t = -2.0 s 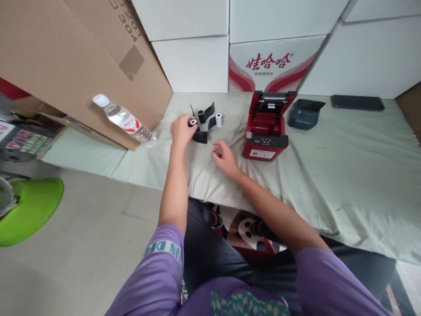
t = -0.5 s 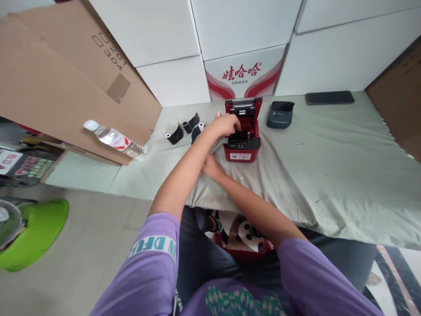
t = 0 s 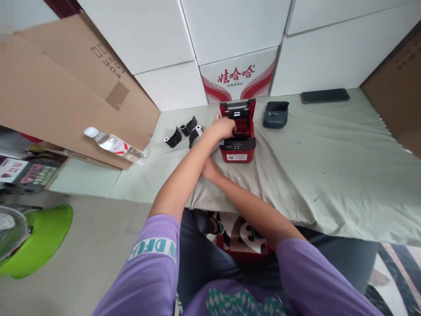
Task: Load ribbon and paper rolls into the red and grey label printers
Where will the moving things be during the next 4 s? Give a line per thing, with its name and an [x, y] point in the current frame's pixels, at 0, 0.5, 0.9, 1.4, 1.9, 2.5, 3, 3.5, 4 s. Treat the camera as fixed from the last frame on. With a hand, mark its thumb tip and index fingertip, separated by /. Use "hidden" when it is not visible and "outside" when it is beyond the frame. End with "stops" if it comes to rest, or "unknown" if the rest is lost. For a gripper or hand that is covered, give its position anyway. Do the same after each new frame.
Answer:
left hand: [231, 137]/[234, 137] [235, 136]/[236, 135] [229, 137]/[237, 137] [241, 135]/[240, 137] [244, 133]/[238, 138] [233, 133]/[234, 136] [235, 136]/[234, 138] [233, 130]/[232, 115] [227, 134]/[216, 118]
right hand: [192, 161]/[189, 161] [195, 171]/[195, 173] [195, 170]/[195, 172] [195, 170]/[194, 173] [266, 99]/[259, 98] [259, 111]/[250, 118] [247, 123]/[246, 115] [247, 126]/[244, 116] [248, 127]/[246, 118]

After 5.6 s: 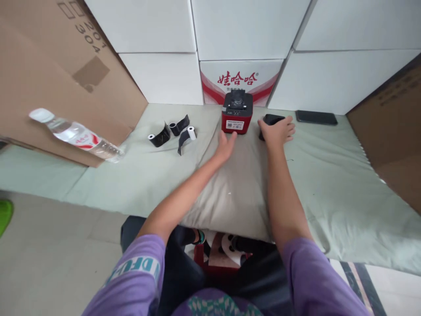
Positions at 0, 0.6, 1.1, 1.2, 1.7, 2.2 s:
small dark grey label printer: [271, 126] [241, 151] [239, 156] stops
left hand: [235, 135]/[226, 130] [230, 146]/[233, 135] [229, 150]/[232, 138] [230, 148]/[231, 135] [225, 148]/[230, 132] [225, 149]/[229, 130]
right hand: [260, 120]/[286, 115] [231, 160]/[255, 140] unknown

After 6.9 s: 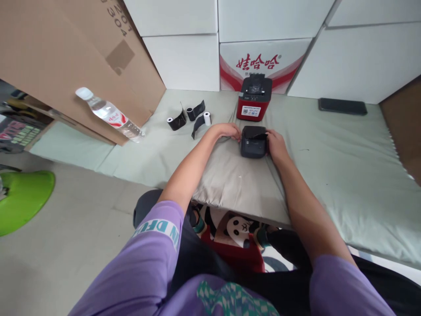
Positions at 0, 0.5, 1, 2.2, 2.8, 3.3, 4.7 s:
left hand: [238, 140]/[241, 142] [240, 139]/[241, 140] [239, 138]/[241, 142] [239, 137]/[238, 131] [231, 142]/[238, 134] [231, 148]/[239, 139] [233, 146]/[246, 137]

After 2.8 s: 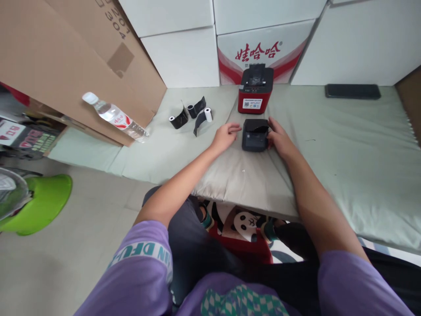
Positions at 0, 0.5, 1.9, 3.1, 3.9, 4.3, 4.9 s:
black roll with white core: hidden hidden hidden [254, 129] [255, 115] [203, 113] [176, 123]
left hand: [233, 137]/[240, 128] [233, 143]/[241, 133] [234, 140]/[247, 130] [238, 130]/[250, 124] [251, 121]/[258, 114] [207, 123]/[200, 112] [182, 126]/[178, 122]
right hand: [262, 133]/[266, 115] [251, 151]/[269, 110] [253, 146]/[272, 110] [254, 147]/[267, 112] [260, 133]/[273, 109] stops

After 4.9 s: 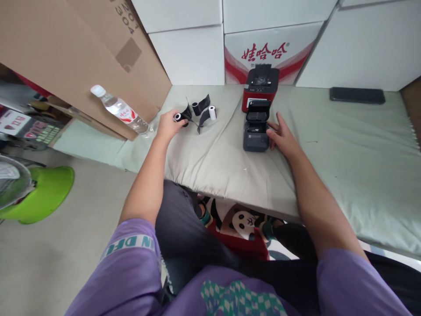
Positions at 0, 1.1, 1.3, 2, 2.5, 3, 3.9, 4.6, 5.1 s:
black roll with white core: hidden [178, 115] [176, 109] [164, 107] [175, 113] [211, 97] [237, 114] hidden hidden
black roll with white core: [180, 118] [186, 125] stops
left hand: [186, 122]/[182, 118] [181, 121]/[180, 112] [178, 111]/[175, 105] [169, 109]/[163, 102] [177, 117]/[173, 110] [213, 101]/[209, 85] [237, 117]/[232, 102] [248, 127]/[258, 113] unknown
right hand: [264, 131]/[277, 110] [263, 131]/[276, 110] [264, 130]/[276, 110] [264, 130]/[275, 110] [264, 130]/[275, 111] [263, 130]/[274, 111] [262, 130]/[272, 111] [264, 128]/[272, 112] [277, 119]/[281, 107]

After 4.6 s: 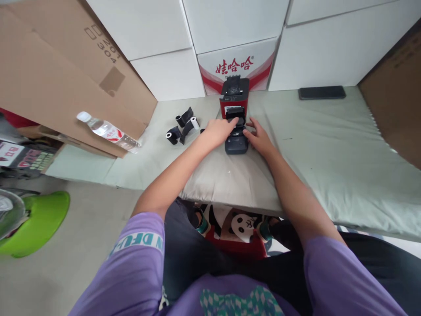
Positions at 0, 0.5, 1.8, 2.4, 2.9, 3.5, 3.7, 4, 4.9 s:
right hand: [241, 131]/[248, 116] [251, 123]/[256, 111] [255, 120]/[255, 114] [246, 117]/[249, 108] [244, 119]/[241, 110] [240, 124]/[238, 119] [239, 127]/[238, 119] [239, 129]/[237, 118] unknown

